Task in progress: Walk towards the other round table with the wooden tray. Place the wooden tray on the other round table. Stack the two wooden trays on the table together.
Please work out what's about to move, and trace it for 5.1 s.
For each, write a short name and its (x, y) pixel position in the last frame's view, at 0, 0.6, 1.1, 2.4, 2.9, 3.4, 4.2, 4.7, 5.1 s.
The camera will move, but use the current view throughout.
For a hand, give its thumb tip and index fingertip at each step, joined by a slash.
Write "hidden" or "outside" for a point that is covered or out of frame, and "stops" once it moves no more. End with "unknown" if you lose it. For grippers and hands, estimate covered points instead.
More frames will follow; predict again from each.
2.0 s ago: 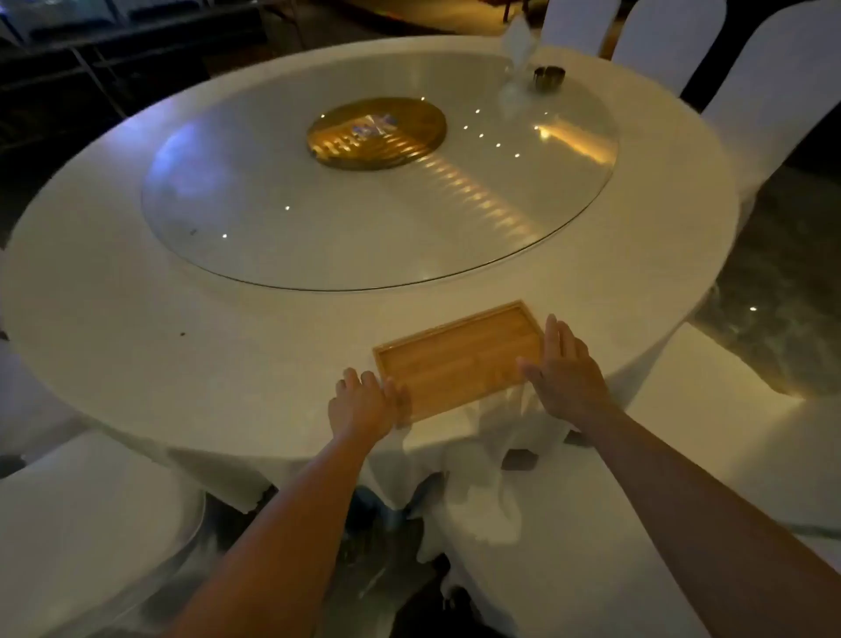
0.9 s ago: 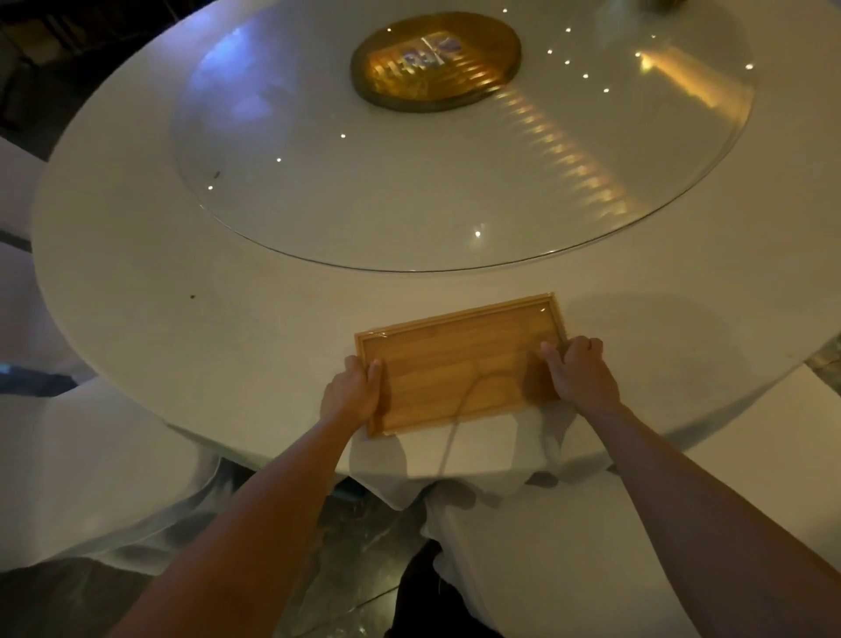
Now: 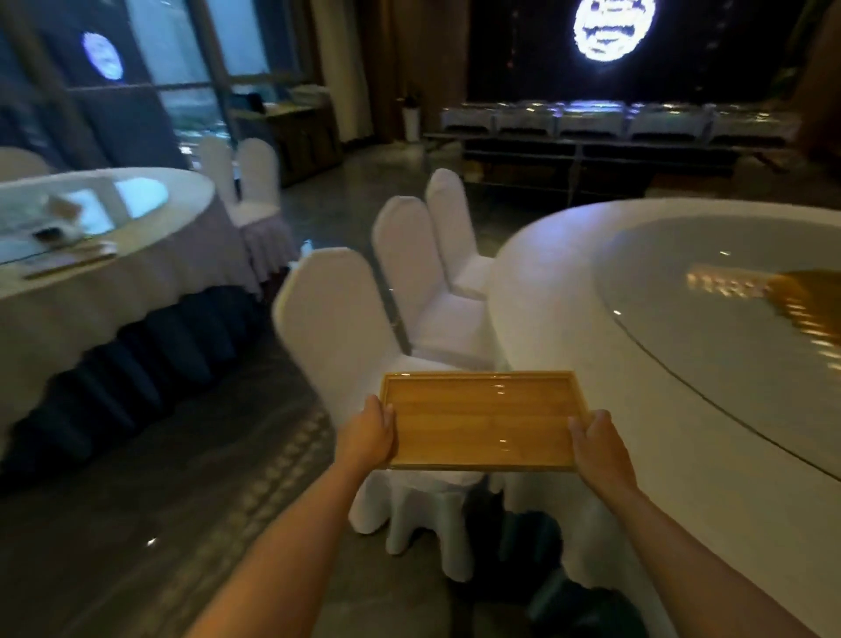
wooden tray: (484, 420) (137, 400) (14, 315) outside outside outside outside outside outside
wooden tray: (92, 251) (92, 251) (92, 251) (92, 251) (92, 251) (92, 251) (92, 251) (92, 251) (77, 260)
left hand: (389, 399)/(381, 408) outside outside outside outside outside outside outside (27, 261)/(23, 270)
right hand: (573, 414)/(583, 422) (224, 362)/(239, 369) (94, 280)/(104, 285) outside outside outside outside/(9, 265) (52, 233)/(78, 228) (99, 241)/(118, 242)

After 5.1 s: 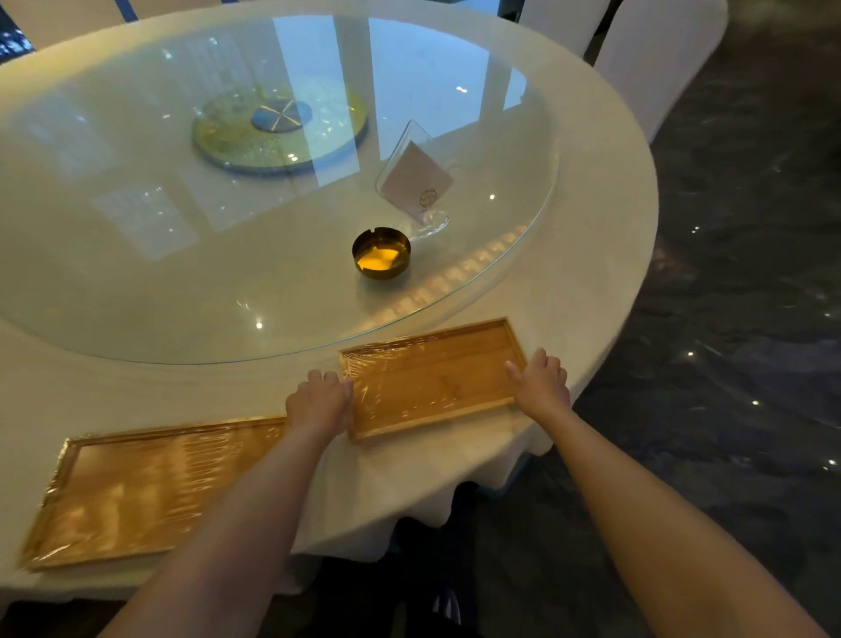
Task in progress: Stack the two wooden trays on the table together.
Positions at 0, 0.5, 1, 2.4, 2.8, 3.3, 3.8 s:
wooden tray: (435, 378) (436, 376) (409, 374) (175, 479) (178, 477) (187, 475) (197, 465)
left hand: (348, 375)/(329, 377) (356, 381)/(340, 388) (311, 374)/(301, 379) (33, 492)/(42, 497) (41, 494)/(52, 496) (62, 485)/(86, 490) (68, 468)/(87, 471)
right hand: (508, 361)/(533, 354) (513, 370)/(533, 368) (500, 371)/(510, 375) (255, 480)/(280, 477) (251, 480)/(284, 473) (262, 464)/(285, 474) (272, 460)/(295, 469)

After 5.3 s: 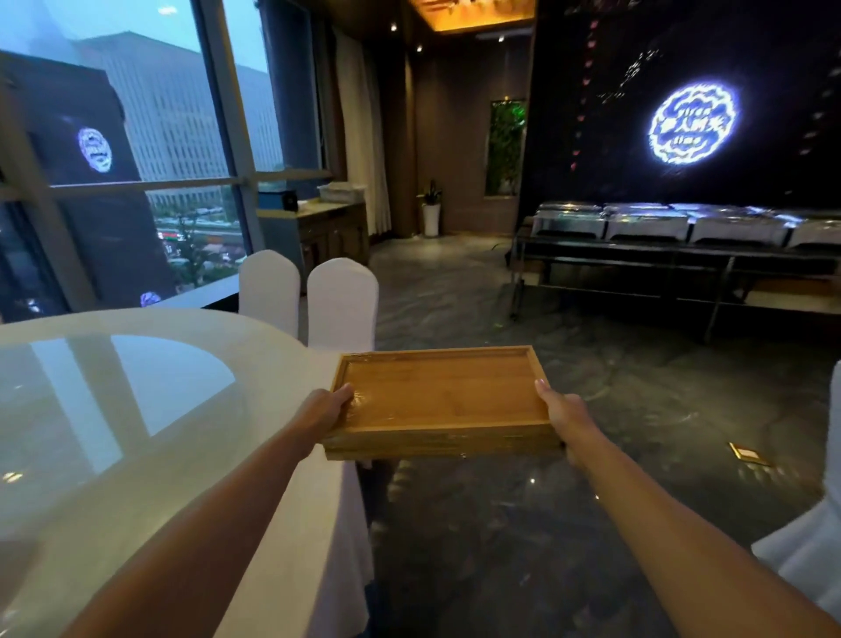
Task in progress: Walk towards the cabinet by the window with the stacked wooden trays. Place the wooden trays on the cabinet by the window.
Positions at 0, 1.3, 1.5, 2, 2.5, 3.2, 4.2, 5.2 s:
wooden tray: (440, 391) (478, 238) (467, 226) (437, 216) (402, 206) (369, 201) (340, 193) (314, 199)
left hand: (349, 384)/(354, 408) (453, 235)/(447, 246) (444, 222)/(438, 232) (420, 214)/(416, 222) (388, 203)/(388, 210) (357, 200)/(356, 206) (330, 192)/(330, 197) (307, 199)/(307, 203)
right hand: (533, 378)/(535, 401) (507, 231)/(506, 242) (492, 220)/(492, 231) (456, 211)/(456, 220) (418, 202)/(418, 209) (383, 198)/(382, 203) (351, 190)/(351, 195) (321, 197)/(321, 200)

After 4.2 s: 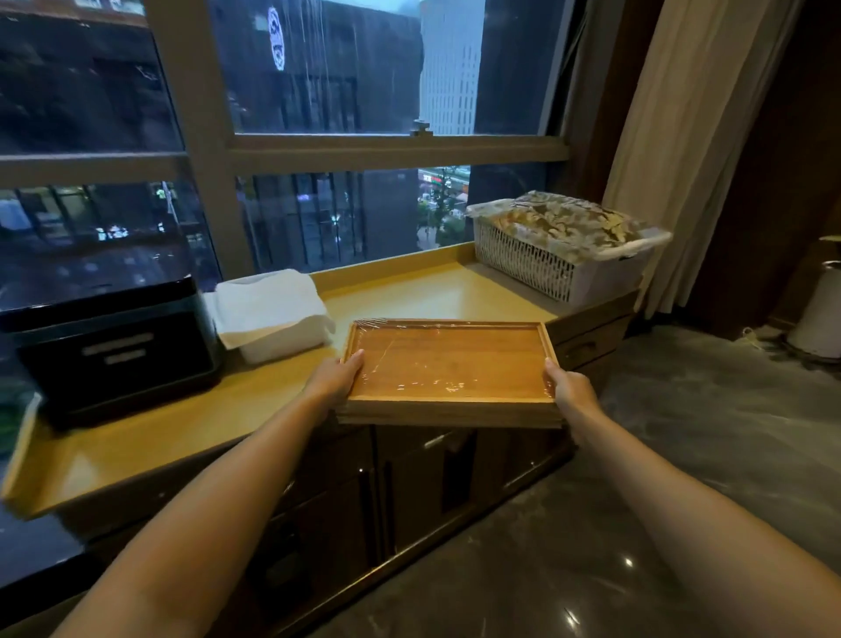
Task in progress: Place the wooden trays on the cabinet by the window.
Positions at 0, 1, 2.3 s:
wooden tray: (449, 363) (406, 272) (389, 275)
left hand: (362, 348)/(361, 374) (367, 273)/(366, 288) (352, 268)/(343, 282)
right hand: (547, 359)/(539, 375) (445, 260)/(441, 274) (421, 258)/(427, 268)

